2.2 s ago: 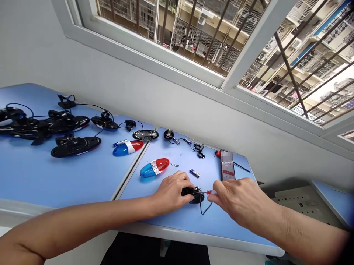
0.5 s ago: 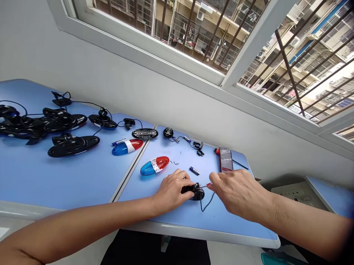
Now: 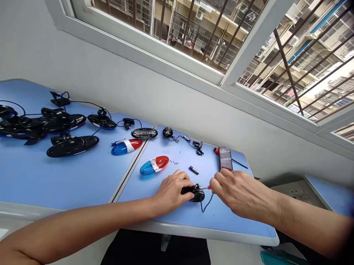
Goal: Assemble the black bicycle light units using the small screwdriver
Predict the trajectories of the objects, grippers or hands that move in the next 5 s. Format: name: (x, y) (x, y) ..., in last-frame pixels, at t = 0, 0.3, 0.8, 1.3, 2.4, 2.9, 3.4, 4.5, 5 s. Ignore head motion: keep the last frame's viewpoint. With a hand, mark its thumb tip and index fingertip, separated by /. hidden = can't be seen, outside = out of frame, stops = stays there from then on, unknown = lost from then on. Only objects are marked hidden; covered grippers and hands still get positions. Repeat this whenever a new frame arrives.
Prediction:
assembled black bicycle light with cable: (194, 194) (194, 194) (196, 197) (198, 196) (209, 200) (217, 204) (230, 211) (116, 156) (115, 161)
small red screwdriver: (210, 188) (209, 189) (210, 192) (246, 197) hidden hidden (247, 172) (210, 163) (210, 171)
dark blue and red light cover: (127, 147) (127, 147) (127, 147) (127, 147) (127, 147) (127, 147) (127, 147) (127, 147) (137, 143)
left hand: (191, 194)/(195, 192) (191, 194)/(196, 192) (191, 194)/(196, 191) (193, 182)/(194, 183) (201, 209)/(196, 186) unknown
right hand: (218, 188)/(221, 191) (215, 189)/(223, 195) (218, 188)/(226, 196) (263, 200)/(259, 206) unknown

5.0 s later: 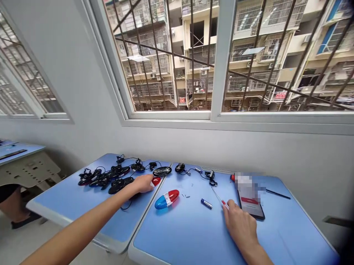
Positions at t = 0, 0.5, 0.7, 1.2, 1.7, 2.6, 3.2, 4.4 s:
dark blue and red light cover: (154, 181) (153, 178) (172, 190) (194, 218) stops
open black light base with wired switch: (162, 171) (162, 171) (162, 171) (162, 171) (164, 170) (206, 197) (199, 190) (195, 189)
left hand: (154, 185)/(153, 180) (153, 185)/(152, 177) (170, 199)/(174, 187) (191, 231)/(201, 211) (165, 171)/(167, 162) (201, 204)/(208, 191) (169, 202)/(175, 182) (156, 181)/(158, 176)
right hand: (227, 205)/(229, 210) (228, 205)/(230, 210) (228, 204)/(231, 210) (225, 208)/(229, 211) (225, 206)/(229, 210) (224, 206)/(228, 210) (223, 209)/(228, 212) (203, 196)/(199, 185)

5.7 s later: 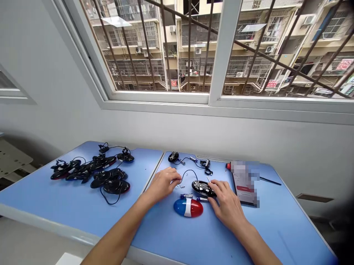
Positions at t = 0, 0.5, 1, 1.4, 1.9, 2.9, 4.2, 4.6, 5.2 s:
open black light base with wired switch: (204, 188) (203, 186) (202, 184) (202, 184) (202, 189) (203, 202) (203, 205) (203, 209) (203, 203)
blue and silver battery: (202, 199) (202, 199) (202, 199) (204, 200) (205, 200) (212, 191) (203, 198) stops
left hand: (179, 181)/(181, 183) (178, 183)/(181, 186) (185, 192)/(183, 195) (187, 188)/(190, 184) (195, 194)/(203, 183) (193, 205)/(204, 196) (195, 208)/(205, 196) (197, 209)/(204, 200) (193, 209)/(201, 192)
right hand: (213, 195)/(207, 184) (217, 191)/(209, 180) (212, 194)/(205, 193) (205, 200)/(200, 199) (209, 201)/(204, 200) (212, 190)/(210, 184) (209, 200)/(200, 193) (209, 202)/(201, 201) (213, 192)/(205, 186)

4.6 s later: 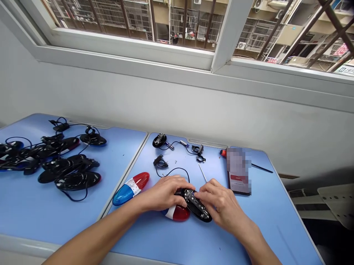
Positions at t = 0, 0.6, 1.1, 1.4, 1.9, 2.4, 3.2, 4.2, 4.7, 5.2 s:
open black light base with wired switch: (195, 205) (195, 197) (179, 189) (185, 193) (194, 198) (194, 188) (194, 187) (192, 188) (192, 184) (192, 187)
blue and silver battery: (195, 194) (196, 192) (196, 192) (196, 193) (196, 194) (195, 181) stops
blue and silver battery: (178, 186) (178, 186) (178, 186) (189, 183) (210, 177) (203, 190) (197, 191) hidden hidden (196, 191)
left hand: (188, 203)/(196, 193) (183, 204)/(193, 184) (163, 151)/(170, 151) (169, 160)/(175, 161) (183, 203)/(197, 189) (185, 197)/(187, 184) (185, 198)/(188, 183) (184, 197)/(188, 186) (185, 194)/(187, 181) (186, 195)/(188, 183)
right hand: (203, 197)/(193, 196) (208, 186)/(200, 180) (180, 188)/(173, 190) (170, 197)/(167, 197) (212, 183)/(213, 179) (208, 190)/(205, 189) (202, 192)/(197, 188) (195, 192)/(193, 190) (199, 192)/(196, 189) (209, 191)/(197, 189)

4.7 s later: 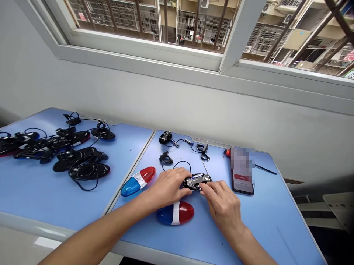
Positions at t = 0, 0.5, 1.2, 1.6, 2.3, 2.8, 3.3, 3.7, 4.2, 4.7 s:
open black light base with wired switch: (197, 181) (197, 184) (197, 183) (194, 183) (193, 181) (199, 186) (198, 187) (197, 186) (201, 189) (201, 191)
blue and silver battery: (198, 176) (199, 178) (199, 177) (197, 178) (195, 175) (199, 181) (197, 183) (196, 182) (199, 184) (200, 183)
blue and silver battery: hidden (200, 189) (198, 187) (196, 187) (192, 184) (197, 189) (195, 190) (194, 188) (196, 191) (198, 191)
left hand: (189, 190)/(192, 178) (190, 191)/(193, 180) (190, 191)/(193, 179) (188, 190)/(192, 180) (184, 187)/(191, 177) (187, 194)/(195, 180) (188, 190)/(196, 180) (188, 191)/(194, 180) (192, 197)/(196, 181) (157, 161)/(158, 154)
right hand: (205, 188)/(201, 185) (214, 188)/(202, 186) (210, 185)/(203, 184) (206, 186)/(199, 184) (207, 190)/(196, 186) (207, 190)/(204, 174) (203, 192)/(200, 181) (203, 193)/(199, 178) (204, 193)/(205, 176) (211, 187)/(208, 176)

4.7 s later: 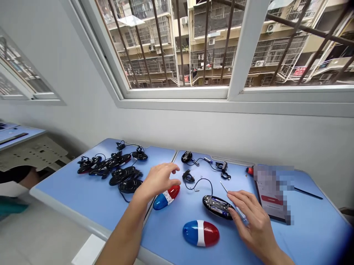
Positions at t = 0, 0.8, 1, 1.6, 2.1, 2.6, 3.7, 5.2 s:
light blue and red light cover: (166, 197) (190, 197) (213, 203) (226, 203) (221, 201) (216, 205) (213, 209) (218, 206)
open black light base with wired switch: (218, 207) (218, 215) (218, 215) (218, 215) (218, 215) (218, 215) (233, 219) (224, 199)
left hand: (179, 179)/(179, 173) (195, 178)/(192, 180) (211, 189)/(205, 187) (214, 189)/(217, 203) (208, 199)/(213, 187) (201, 212)/(209, 191) (212, 217)/(217, 202) (209, 204)/(213, 193)
right hand: (231, 207)/(226, 194) (233, 210)/(227, 198) (234, 213)/(224, 199) (236, 203)/(228, 191) (231, 209)/(225, 191) (227, 213)/(221, 195) (223, 222)/(218, 201) (232, 211)/(230, 202)

